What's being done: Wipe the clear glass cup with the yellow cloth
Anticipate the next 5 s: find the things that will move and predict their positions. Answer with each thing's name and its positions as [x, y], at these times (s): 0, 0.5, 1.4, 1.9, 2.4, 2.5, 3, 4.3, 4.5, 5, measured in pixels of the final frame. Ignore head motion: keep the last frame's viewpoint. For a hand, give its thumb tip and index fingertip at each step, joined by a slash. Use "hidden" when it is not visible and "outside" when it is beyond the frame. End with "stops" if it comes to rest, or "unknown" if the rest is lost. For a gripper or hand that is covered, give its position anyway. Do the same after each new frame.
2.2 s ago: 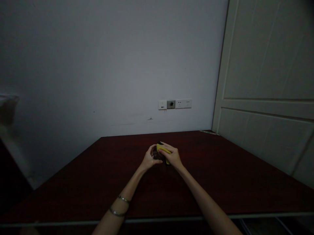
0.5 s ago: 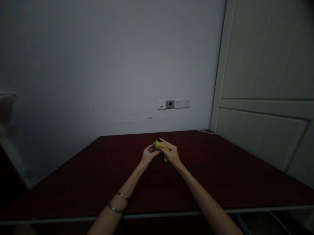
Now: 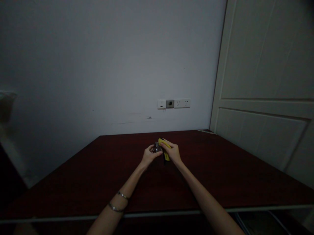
left hand: [162, 152]/[158, 146] [163, 154]/[160, 148] [161, 153]/[156, 147] [161, 151]/[158, 146] [159, 149]/[159, 147] [159, 149]/[159, 147] [162, 153]/[159, 145] [157, 149]/[160, 149] [161, 154]/[157, 144] [163, 157]/[158, 144]

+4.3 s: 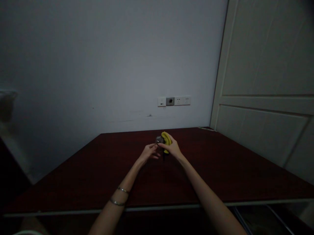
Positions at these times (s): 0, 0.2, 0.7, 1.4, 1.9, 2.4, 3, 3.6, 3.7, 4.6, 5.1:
clear glass cup: [159, 141] [159, 143] [158, 146] [157, 149] [159, 148] [159, 148] [159, 148] [160, 149] [159, 149] stops
left hand: [157, 145]/[160, 146] [161, 151]/[158, 141] [164, 153]/[158, 141] [164, 156]/[159, 140] [165, 156]/[159, 141] [165, 155]/[159, 142] [165, 154]/[159, 143] [165, 156]/[160, 144] [165, 154]/[159, 144] [164, 152]/[158, 143] [163, 151]/[161, 144]
right hand: [160, 145]/[163, 132] [161, 142]/[163, 134] [162, 142]/[161, 136] [160, 145]/[158, 140] [161, 142]/[160, 138] [162, 140]/[161, 136] [162, 141]/[160, 137] [162, 141]/[160, 138] [161, 143]/[159, 139] [163, 140]/[162, 136] [164, 140]/[162, 136]

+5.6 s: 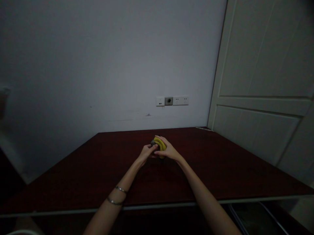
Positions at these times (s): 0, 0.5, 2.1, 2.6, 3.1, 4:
yellow cloth: [160, 144] [165, 142] [165, 150] [158, 146] [159, 146] [162, 147]
left hand: [157, 145]/[158, 147] [160, 151]/[159, 143] [163, 157]/[157, 144] unknown
right hand: [157, 153]/[156, 137] [160, 146]/[161, 133] [160, 140]/[158, 138] [155, 147]/[153, 142] [155, 147]/[153, 143] [158, 144]/[157, 140]

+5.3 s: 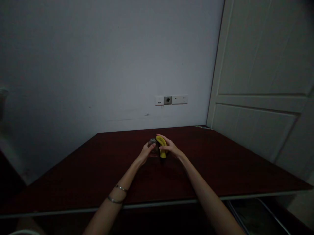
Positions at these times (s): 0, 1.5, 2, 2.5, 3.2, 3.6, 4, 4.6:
clear glass cup: [153, 144] [156, 147] [157, 149] [155, 149] [155, 149] [157, 149] [156, 149] [155, 149]
yellow cloth: [162, 144] [163, 148] [164, 147] [161, 145] [161, 145] [164, 150] [157, 148] [158, 145]
left hand: [156, 144]/[156, 143] [162, 155]/[157, 141] [162, 158]/[157, 141] [162, 156]/[157, 142] [162, 156]/[156, 142] [164, 158]/[157, 142] unknown
right hand: [159, 148]/[157, 135] [160, 138]/[157, 136] [159, 140]/[156, 137] [156, 144]/[153, 141] [156, 143]/[153, 140] [161, 138]/[158, 138] [153, 149]/[150, 146] [155, 146]/[152, 142]

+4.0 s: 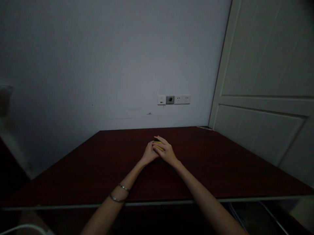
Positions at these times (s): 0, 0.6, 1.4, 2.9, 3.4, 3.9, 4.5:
yellow cloth: [159, 148] [160, 144] [166, 147] [159, 146] [162, 145] stops
right hand: [155, 148]/[152, 145] [157, 145]/[155, 141] [163, 139]/[160, 136] [156, 149]/[154, 146] [159, 146]/[157, 143] [162, 147]/[159, 136] [159, 149]/[160, 135]

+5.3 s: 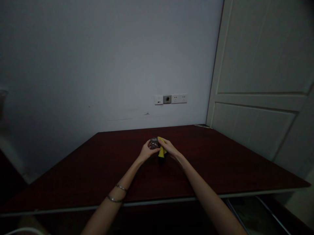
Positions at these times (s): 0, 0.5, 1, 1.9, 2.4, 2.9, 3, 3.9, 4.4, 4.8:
left hand: [160, 149]/[155, 140] [160, 150]/[155, 139] [161, 153]/[155, 139] [160, 155]/[156, 140] [160, 156]/[155, 140] [160, 153]/[158, 142] [160, 152]/[158, 143] [161, 149]/[158, 141] [161, 150]/[158, 141] [156, 143]/[157, 143]
right hand: [158, 140]/[156, 139] [158, 142]/[156, 137] [158, 141]/[156, 138] [156, 144]/[153, 141] [155, 146]/[152, 143] [156, 145]/[153, 141] [155, 147]/[151, 143] [158, 140]/[156, 136] [160, 139]/[158, 135] [156, 145]/[157, 133]

